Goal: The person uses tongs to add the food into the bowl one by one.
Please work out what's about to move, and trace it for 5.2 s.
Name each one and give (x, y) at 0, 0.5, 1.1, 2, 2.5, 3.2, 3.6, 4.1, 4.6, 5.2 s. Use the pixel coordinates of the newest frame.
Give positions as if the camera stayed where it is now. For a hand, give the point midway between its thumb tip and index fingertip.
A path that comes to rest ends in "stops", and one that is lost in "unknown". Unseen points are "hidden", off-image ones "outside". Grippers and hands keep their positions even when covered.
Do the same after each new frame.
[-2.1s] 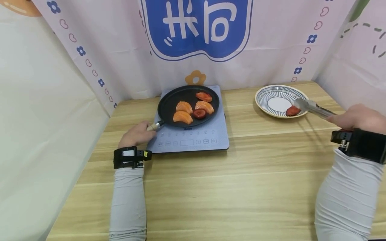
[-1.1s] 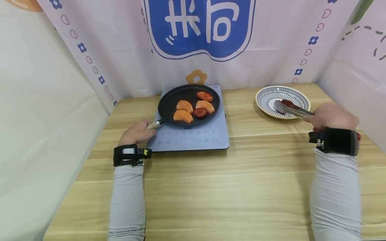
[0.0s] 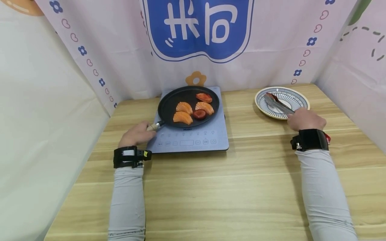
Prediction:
metal tongs: (285, 108) (282, 109) (282, 108) (282, 106) (280, 103) (278, 101) (276, 99) (274, 96) (270, 93) (267, 92)
right hand: (288, 117) (285, 117) (285, 118) (286, 115) (284, 112) (280, 108) (279, 109) (276, 108) (273, 107) (270, 106)

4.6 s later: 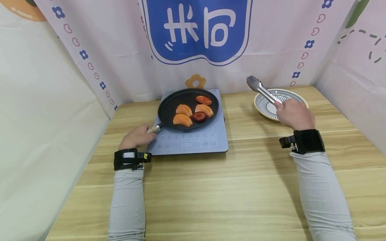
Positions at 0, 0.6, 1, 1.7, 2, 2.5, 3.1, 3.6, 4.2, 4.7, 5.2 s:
metal tongs: (268, 95) (265, 94) (262, 94) (256, 91) (253, 90) (250, 90) (242, 89) (238, 90) (236, 91) (231, 92) (229, 93)
reddish-brown chicken wing: hidden hidden hidden hidden hidden (235, 75) (228, 73) (223, 75) (221, 76) (217, 78) (214, 79)
right hand: (272, 108) (269, 108) (267, 107) (262, 106) (260, 105) (256, 105) (250, 104) (246, 105) (244, 106) (239, 107) (237, 108)

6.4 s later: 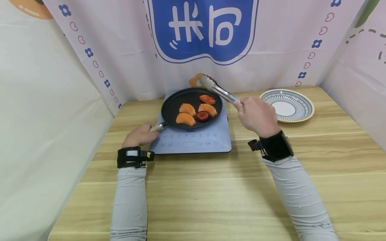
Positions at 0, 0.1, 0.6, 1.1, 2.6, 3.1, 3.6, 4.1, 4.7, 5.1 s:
metal tongs: (226, 94) (225, 94) (221, 97) (218, 98) (210, 102) (208, 102) (209, 102) (208, 102) (207, 104) (205, 101)
reddish-brown chicken wing: (210, 80) (210, 80) (206, 83) (204, 85) (195, 92) (195, 94) (196, 96) (195, 97) (194, 99) (191, 101)
right hand: (233, 109) (232, 109) (229, 110) (226, 112) (216, 111) (213, 111) stops

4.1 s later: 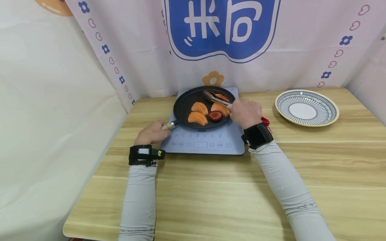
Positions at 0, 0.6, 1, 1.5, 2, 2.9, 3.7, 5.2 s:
metal tongs: (222, 102) (221, 103) (219, 101) (223, 97) (230, 97) (241, 94) (263, 91) (300, 95)
right hand: (227, 113) (226, 114) (226, 112) (231, 110) (238, 110) (249, 108) (269, 104) (304, 106)

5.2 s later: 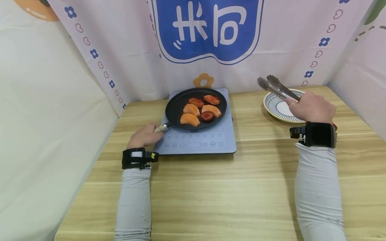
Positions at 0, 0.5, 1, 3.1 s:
metal tongs: (285, 94) (291, 97) (296, 101) hidden
right hand: (290, 104) (295, 106) (300, 109) unknown

